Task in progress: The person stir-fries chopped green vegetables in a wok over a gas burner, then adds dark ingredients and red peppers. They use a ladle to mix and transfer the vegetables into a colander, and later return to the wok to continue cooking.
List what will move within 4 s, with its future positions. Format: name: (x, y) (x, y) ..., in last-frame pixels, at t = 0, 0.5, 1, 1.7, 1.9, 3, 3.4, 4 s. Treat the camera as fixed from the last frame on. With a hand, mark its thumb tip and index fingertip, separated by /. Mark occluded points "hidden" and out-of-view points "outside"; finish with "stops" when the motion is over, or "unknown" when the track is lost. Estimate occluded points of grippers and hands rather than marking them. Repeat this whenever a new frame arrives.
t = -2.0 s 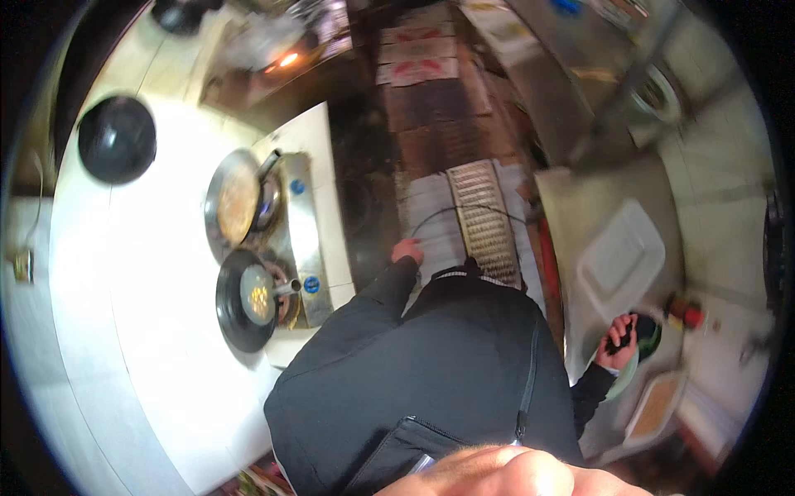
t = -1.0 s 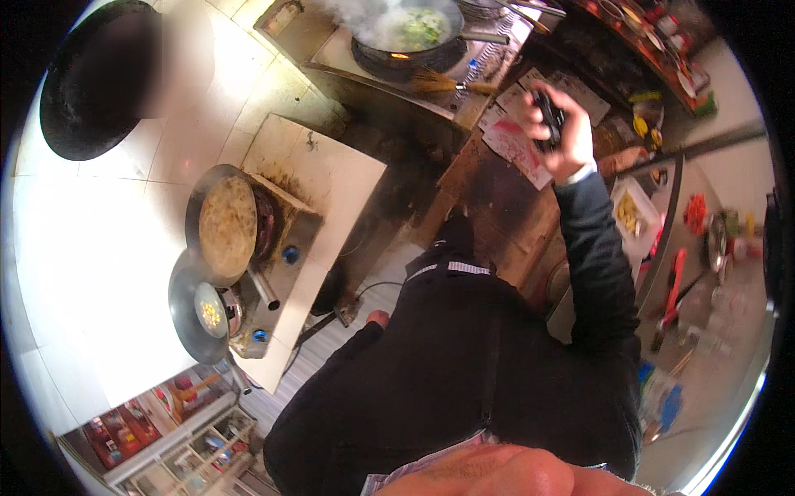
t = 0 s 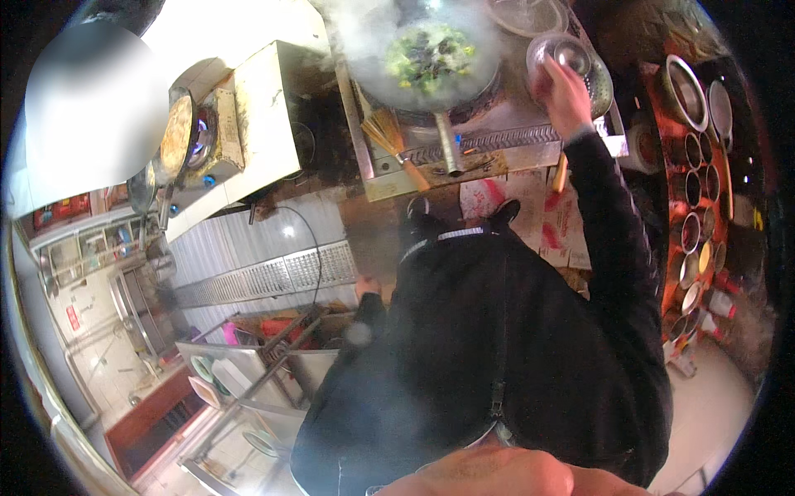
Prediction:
long metal ladle with wooden handle: (566, 64) (566, 64) (590, 83) (499, 97) (494, 63) (493, 68) (487, 112) (458, 76)
chopped green vegetables: (430, 60) (430, 60) (430, 60) (420, 73) (423, 50) (412, 78) (413, 72) (434, 69)
left hand: (372, 277)/(374, 275) (402, 264)/(401, 263) (423, 280)/(418, 276) (472, 278)/(465, 277) (469, 288)/(465, 288) (431, 291)/(426, 286) (423, 268)/(418, 263) (435, 287)/(431, 283)
right hand: (548, 63)/(538, 65) (571, 177)/(563, 175) (598, 153)/(594, 140) (543, 115)/(532, 113) (556, 125)/(546, 98) (565, 141)/(555, 112) (572, 160)/(561, 139) (536, 109)/(509, 85)

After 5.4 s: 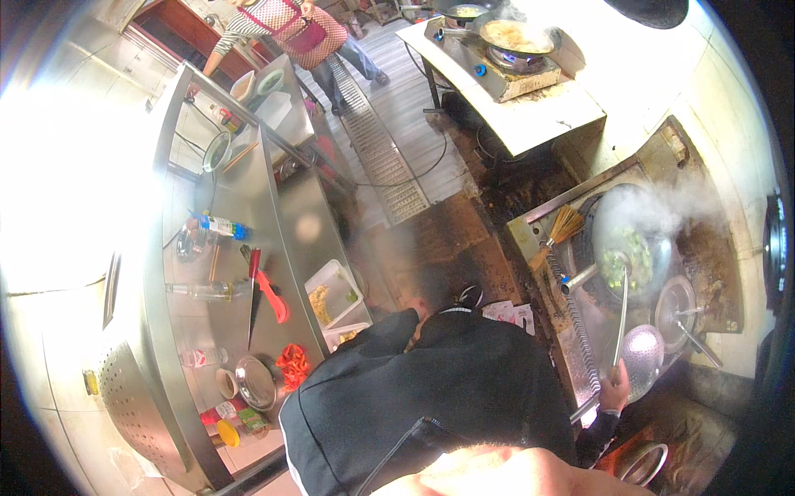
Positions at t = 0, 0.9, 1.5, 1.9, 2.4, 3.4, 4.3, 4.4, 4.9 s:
long metal ladle with wooden handle: (622, 312) (621, 302) (626, 293) (631, 275) (633, 302) (629, 307) (619, 296) (623, 295) (637, 301)
right hand: (608, 375)/(619, 358) (598, 368)/(611, 353) (609, 356)/(623, 337) (621, 335)/(631, 312) (606, 351)/(618, 337) (602, 376)/(617, 360) (602, 364)/(616, 345) (605, 362)/(619, 344) (611, 355)/(625, 340)

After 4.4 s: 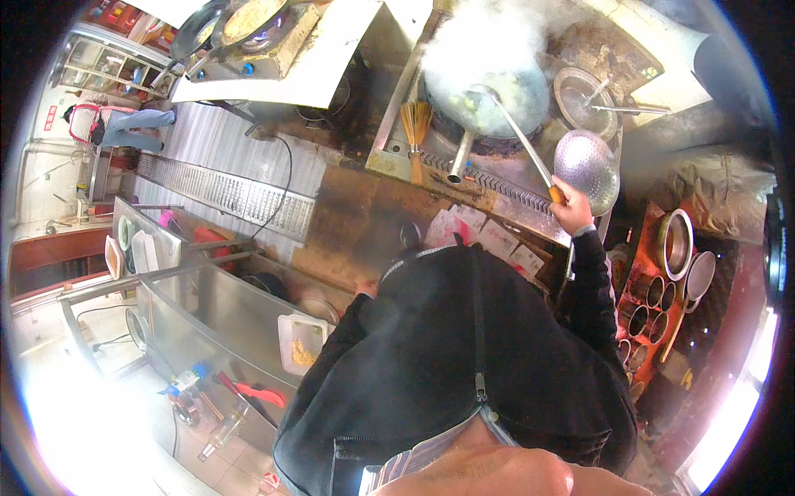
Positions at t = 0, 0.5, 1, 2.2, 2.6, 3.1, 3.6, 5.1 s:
long metal ladle with wooden handle: (518, 133) (536, 127) (528, 128) (543, 145) (532, 135) (525, 136) (551, 109) (507, 121)
left hand: (380, 279)/(377, 279) (378, 277)/(375, 272) (379, 279)/(375, 277) (409, 181)/(411, 178) (478, 162)/(475, 167) (483, 163)/(478, 170) (474, 161)/(469, 166) (368, 265)/(367, 268)
right hand: (554, 200)/(553, 175) (554, 190)/(556, 166) (555, 192)/(555, 167) (539, 206)/(550, 192) (540, 195)/(545, 177) (548, 177)/(542, 169) (553, 177)/(563, 153) (547, 181)/(541, 154)

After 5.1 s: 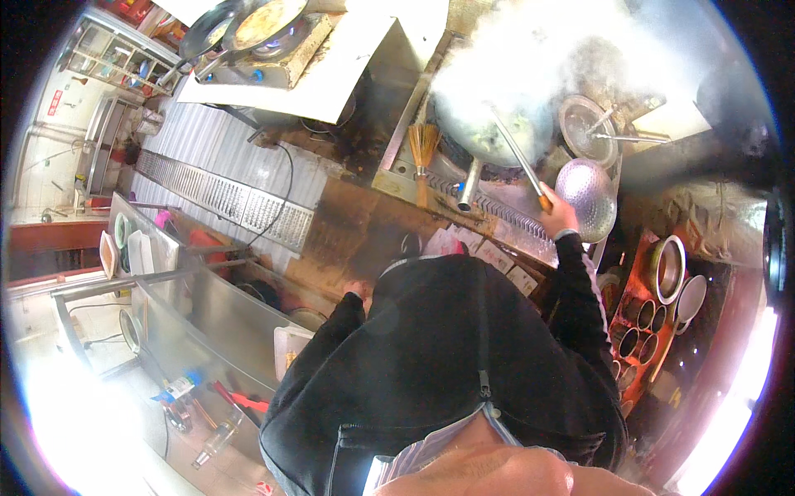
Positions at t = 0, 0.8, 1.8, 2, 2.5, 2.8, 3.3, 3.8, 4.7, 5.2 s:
long metal ladle with wooden handle: (513, 149) (530, 154) (557, 140) (557, 137) (526, 162) (569, 188) (531, 159) (532, 156) (548, 151) (520, 145)
chopped green vegetables: (499, 128) (495, 127) (501, 105) (498, 136) (500, 128) (499, 127) (496, 126) (494, 125) (496, 119) hidden
left hand: (366, 282)/(365, 284) (371, 252)/(369, 249) (377, 258)/(376, 257) (375, 265)/(373, 265) (372, 271)/(371, 269) (378, 258)/(376, 259) (370, 257)/(368, 254) (370, 269)/(368, 267) (375, 263)/(373, 261) (373, 263)/(372, 262)
right hand: (548, 209)/(544, 183) (542, 220)/(549, 199) (559, 223)/(565, 195) (560, 202)/(567, 178) (567, 217)/(559, 191) (615, 258)/(610, 232) (544, 222)/(550, 199) (548, 208)/(549, 191) (554, 226)/(560, 200) (532, 190)/(535, 165)

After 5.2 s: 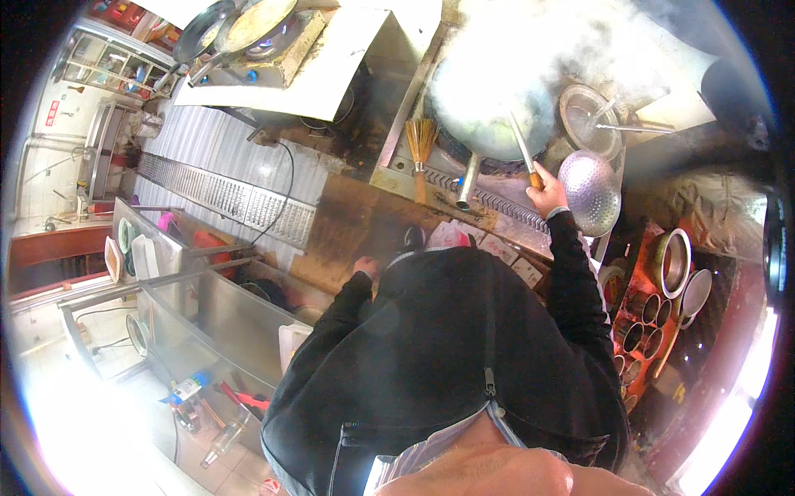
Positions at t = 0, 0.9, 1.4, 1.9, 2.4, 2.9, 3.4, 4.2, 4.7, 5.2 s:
long metal ladle with wooden handle: (519, 139) (544, 167) (535, 169) (539, 141) (532, 154) (596, 155) (605, 124) (606, 191) (639, 210) (604, 143)
chopped green vegetables: hidden hidden (499, 134) (499, 134) (498, 134) (500, 117) stops
left hand: (375, 259)/(374, 258) (379, 255)/(375, 253) (373, 257)/(372, 257) (372, 255)/(370, 252) (374, 265)/(371, 262) (370, 261)/(366, 259) (372, 278)/(370, 279) (387, 274)/(382, 274) (398, 257)/(395, 254) (380, 268)/(376, 275)
right hand: (532, 185)/(536, 159) (568, 235)/(571, 212) (563, 242)/(565, 216) (537, 204)/(545, 186) (538, 208)/(545, 187) (576, 197)/(577, 194) (590, 139)/(589, 144) (602, 243)/(596, 229) (616, 265)/(622, 247) (606, 153)/(605, 156)

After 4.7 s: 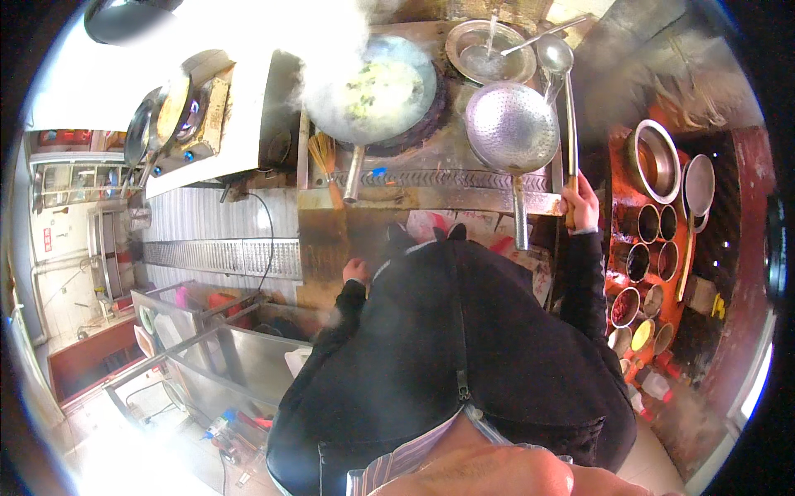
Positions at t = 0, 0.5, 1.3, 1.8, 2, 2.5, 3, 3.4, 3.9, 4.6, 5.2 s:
long metal ladle with wooden handle: (570, 118) (493, 66) (498, 98) (556, 165) (566, 182) (438, 109) (372, 134) (401, 85) (387, 119) (469, 144) (416, 110)
chopped green vegetables: (379, 91) (379, 91) (379, 91) (379, 91) (379, 91) (364, 103) (336, 108) (358, 89) hidden hidden (375, 95)
left hand: (363, 261)/(361, 259) (346, 276)/(348, 284) (324, 240)/(326, 242) (370, 163)/(377, 172) (387, 165)/(384, 173) (384, 165)/(385, 171) stops
right hand: (566, 191)/(570, 167) (501, 74)/(502, 78) (523, 143)/(509, 134) (553, 237)/(553, 226) (544, 255)/(554, 235) (460, 190)/(469, 163) (415, 173)/(411, 170) (434, 176)/(439, 140) (427, 161)/(418, 133) (532, 205)/(520, 177) (447, 152)/(439, 126)

